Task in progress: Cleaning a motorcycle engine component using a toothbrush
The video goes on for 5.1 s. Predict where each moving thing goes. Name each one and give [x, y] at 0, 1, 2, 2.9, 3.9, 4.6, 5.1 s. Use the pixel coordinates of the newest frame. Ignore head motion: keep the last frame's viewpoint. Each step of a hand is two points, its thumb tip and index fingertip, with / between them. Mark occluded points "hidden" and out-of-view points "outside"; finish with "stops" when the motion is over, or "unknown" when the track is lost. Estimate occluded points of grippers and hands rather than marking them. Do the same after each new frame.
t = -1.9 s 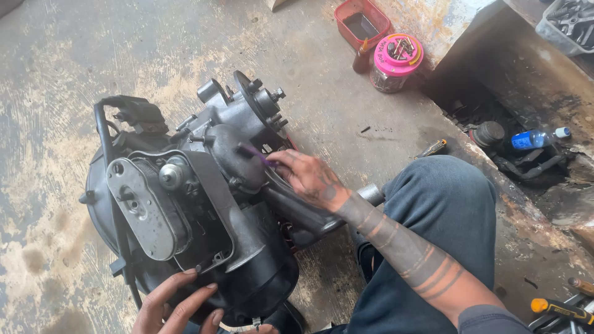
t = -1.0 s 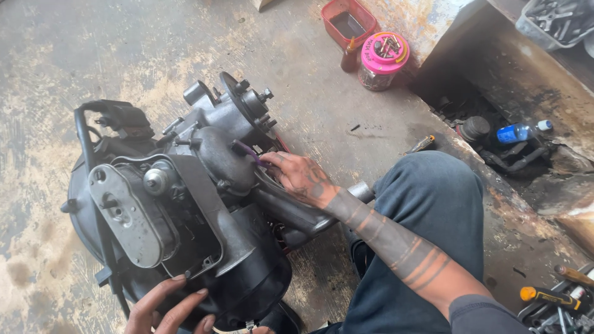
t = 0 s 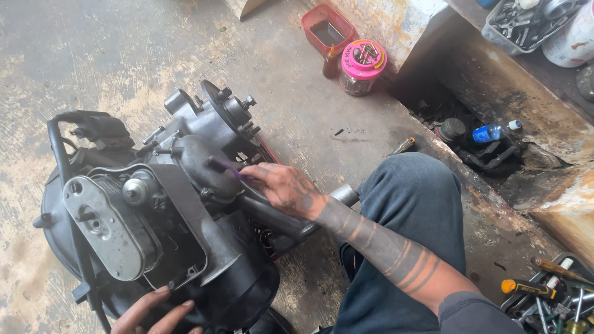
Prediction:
purple toothbrush: [232, 170] [228, 187] [227, 190] [230, 191] [236, 172] [240, 170] [239, 159]
left hand: [200, 329]/[189, 306] outside/[186, 310] outside/[180, 310] outside/[181, 310] unknown
right hand: [252, 183]/[241, 173] [251, 200]/[232, 191] [250, 203]/[234, 193] [252, 203]/[236, 194] [256, 184]/[245, 174] [260, 180]/[248, 172] [258, 179]/[247, 165]

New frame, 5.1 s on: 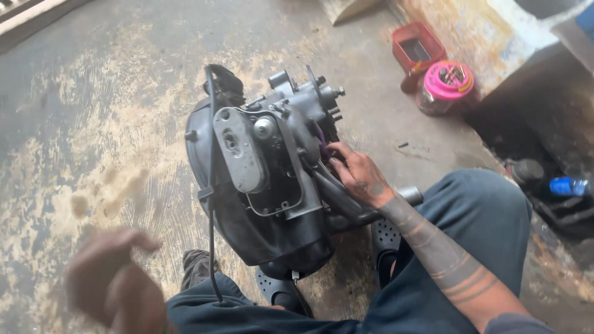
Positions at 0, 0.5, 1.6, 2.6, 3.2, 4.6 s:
purple toothbrush: [322, 141] [314, 156] [315, 161] [308, 161] [307, 159] [308, 152]
left hand: [130, 249]/[117, 264] [198, 213]/[185, 193] [208, 230]/[188, 195] [215, 228]/[189, 192] [216, 228]/[189, 194] [210, 233]/[193, 195]
right hand: [334, 161]/[327, 148] [320, 166]/[314, 155] [320, 171]/[314, 160] [321, 179]/[313, 169] [323, 174]/[314, 165] [313, 171]/[315, 161]

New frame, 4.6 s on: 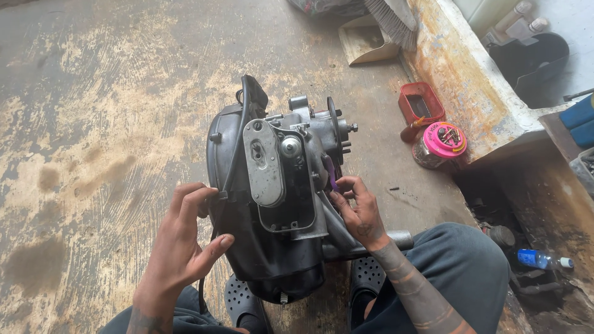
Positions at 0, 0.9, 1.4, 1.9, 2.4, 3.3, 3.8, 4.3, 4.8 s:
purple toothbrush: [331, 175] [327, 176] [327, 181] [336, 179] [332, 176] [333, 185] [333, 184] [342, 184] [342, 181]
left hand: [232, 235]/[217, 192] [229, 234]/[215, 192] [230, 233]/[215, 192] [231, 233]/[216, 192] [232, 231]/[217, 192] [229, 230]/[215, 199] [229, 226]/[213, 196] [246, 295]/[199, 209] [255, 280]/[219, 219]
right hand: [332, 195]/[335, 185] [338, 192]/[331, 178] [332, 192]/[328, 180] [340, 191]/[338, 180] [342, 192]/[336, 183] [344, 204]/[335, 191] [344, 204]/[338, 192] [352, 201]/[347, 189] [351, 199]/[346, 187]

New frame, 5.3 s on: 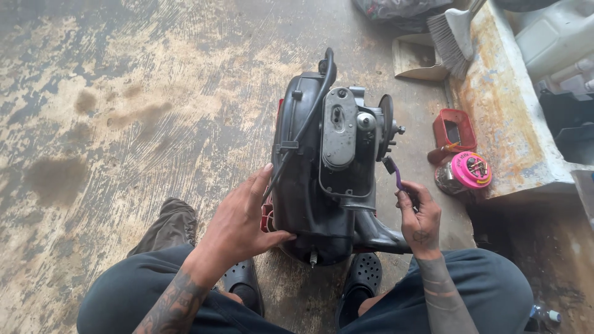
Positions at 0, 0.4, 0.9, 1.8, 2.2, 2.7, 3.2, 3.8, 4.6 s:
purple toothbrush: [396, 176] [417, 191] [485, 199] [413, 130] [417, 130] [416, 130] [423, 123] [416, 125] [414, 120]
black and grey motorcycle engine: [331, 160] [335, 171] [350, 180] [336, 157] [331, 158] [335, 157] [334, 157] stops
left hand: [289, 236]/[269, 166] [299, 246]/[269, 162] [319, 208]/[299, 138] [342, 176]/[351, 104] stops
right hand: [400, 195]/[401, 182] [420, 209]/[420, 197] [482, 212]/[482, 195] [414, 128]/[410, 123] [417, 131]/[412, 126] [413, 127]/[409, 125] [416, 125]/[413, 121] [409, 128]/[405, 124] [409, 123]/[408, 117]

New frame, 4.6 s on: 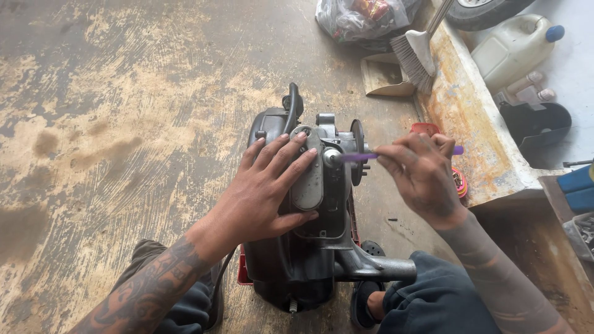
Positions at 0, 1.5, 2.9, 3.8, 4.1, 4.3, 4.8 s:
purple toothbrush: [382, 155] [394, 143] [389, 150] [394, 149] [393, 150] [390, 151] [384, 150]
black and grey motorcycle engine: [302, 203] [309, 202] [311, 199] stops
right hand: [378, 158]/[376, 152] [386, 146]/[385, 143] [382, 151]/[380, 149] [385, 149]/[380, 149] [384, 151]/[380, 149] [382, 152]/[378, 151] [377, 151]/[373, 150]

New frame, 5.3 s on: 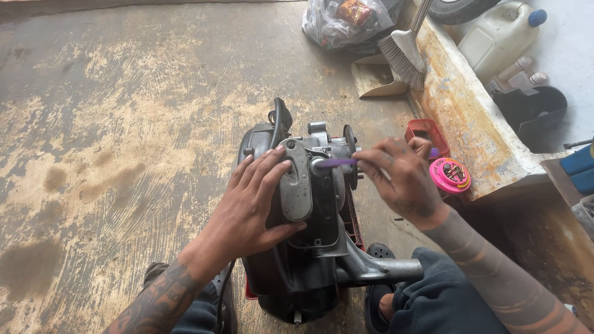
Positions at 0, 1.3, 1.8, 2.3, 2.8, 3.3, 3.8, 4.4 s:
purple toothbrush: [364, 161] [364, 160] [364, 161] [365, 160] [373, 159] stops
right hand: [358, 161]/[354, 158] [358, 160]/[354, 157] [358, 161]/[355, 158] [358, 159]/[355, 156] [369, 164]/[365, 158] [371, 162]/[366, 157] stops

